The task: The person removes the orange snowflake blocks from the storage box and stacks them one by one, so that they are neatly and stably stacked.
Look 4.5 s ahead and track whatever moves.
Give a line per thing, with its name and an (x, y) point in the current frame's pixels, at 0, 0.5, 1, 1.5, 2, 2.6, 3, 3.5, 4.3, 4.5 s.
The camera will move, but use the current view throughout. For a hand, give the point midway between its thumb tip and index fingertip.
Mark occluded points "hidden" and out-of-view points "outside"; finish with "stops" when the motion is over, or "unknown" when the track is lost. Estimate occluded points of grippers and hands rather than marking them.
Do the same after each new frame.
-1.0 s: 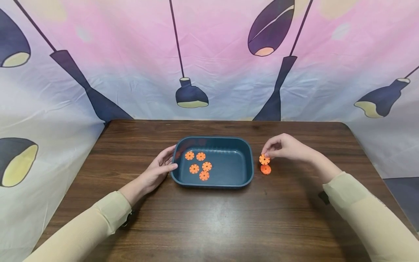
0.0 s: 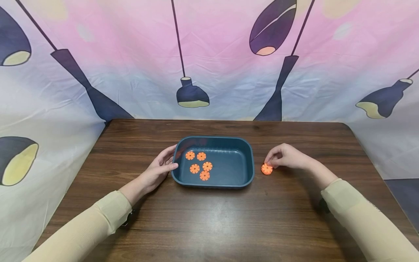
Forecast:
right hand: (263, 165) (262, 164) (257, 152) (237, 147) (216, 154) (202, 166) (199, 172) (197, 176) (198, 176) (201, 171)

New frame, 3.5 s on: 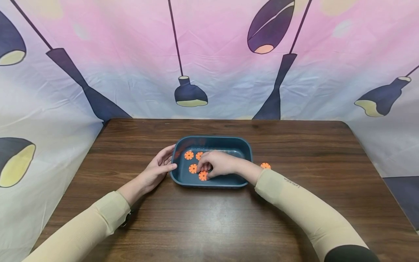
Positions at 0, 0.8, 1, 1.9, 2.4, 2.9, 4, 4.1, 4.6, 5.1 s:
orange snowflake block: (204, 175) (205, 174) (207, 172) (228, 153) (248, 150) (263, 158) (265, 167) stops
right hand: (196, 176) (197, 175) (200, 171) (224, 150) (245, 147) (261, 155) (262, 163) (262, 164) (262, 157) (247, 149)

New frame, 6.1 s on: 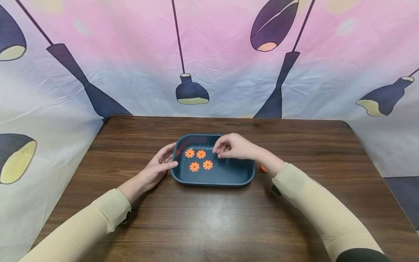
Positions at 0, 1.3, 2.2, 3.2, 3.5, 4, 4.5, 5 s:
orange snowflake block: (208, 164) (208, 165) (210, 165) (240, 151) (253, 151) (267, 157) (267, 163) (267, 165)
right hand: (211, 155) (202, 165) (204, 163) (235, 148) (249, 148) (263, 154) (264, 159) (264, 161)

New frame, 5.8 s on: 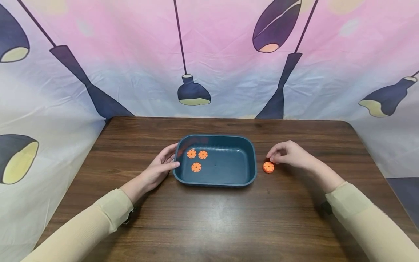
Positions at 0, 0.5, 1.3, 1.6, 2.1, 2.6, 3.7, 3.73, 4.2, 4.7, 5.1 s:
orange snowflake block: (196, 167) (196, 167) (196, 167) (196, 167) (196, 167) (196, 167) (199, 167) (199, 167) (203, 163) (221, 153) (238, 152)
right hand: (264, 159) (253, 152) (213, 153) (202, 158) (192, 166) (190, 166) (192, 168) (192, 168) (197, 161) (216, 151) (233, 150)

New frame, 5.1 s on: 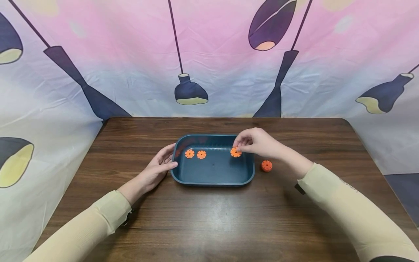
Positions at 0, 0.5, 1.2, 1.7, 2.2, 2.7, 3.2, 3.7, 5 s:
orange snowflake block: (236, 151) (261, 153) (267, 163) stops
right hand: (231, 149) (257, 150) (263, 159) (263, 161) (263, 160) (258, 150) (233, 145) (213, 148) (193, 155)

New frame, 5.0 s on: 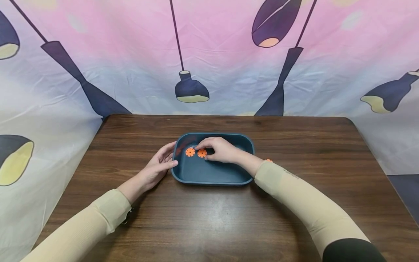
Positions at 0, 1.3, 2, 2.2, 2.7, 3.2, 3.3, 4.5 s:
orange snowflake block: (202, 154) (204, 157) (209, 158) (212, 155) (225, 147) (246, 146) (250, 146) (269, 163)
right hand: (194, 154) (195, 159) (199, 160) (202, 156) (217, 145) (241, 143) (245, 143) (265, 159)

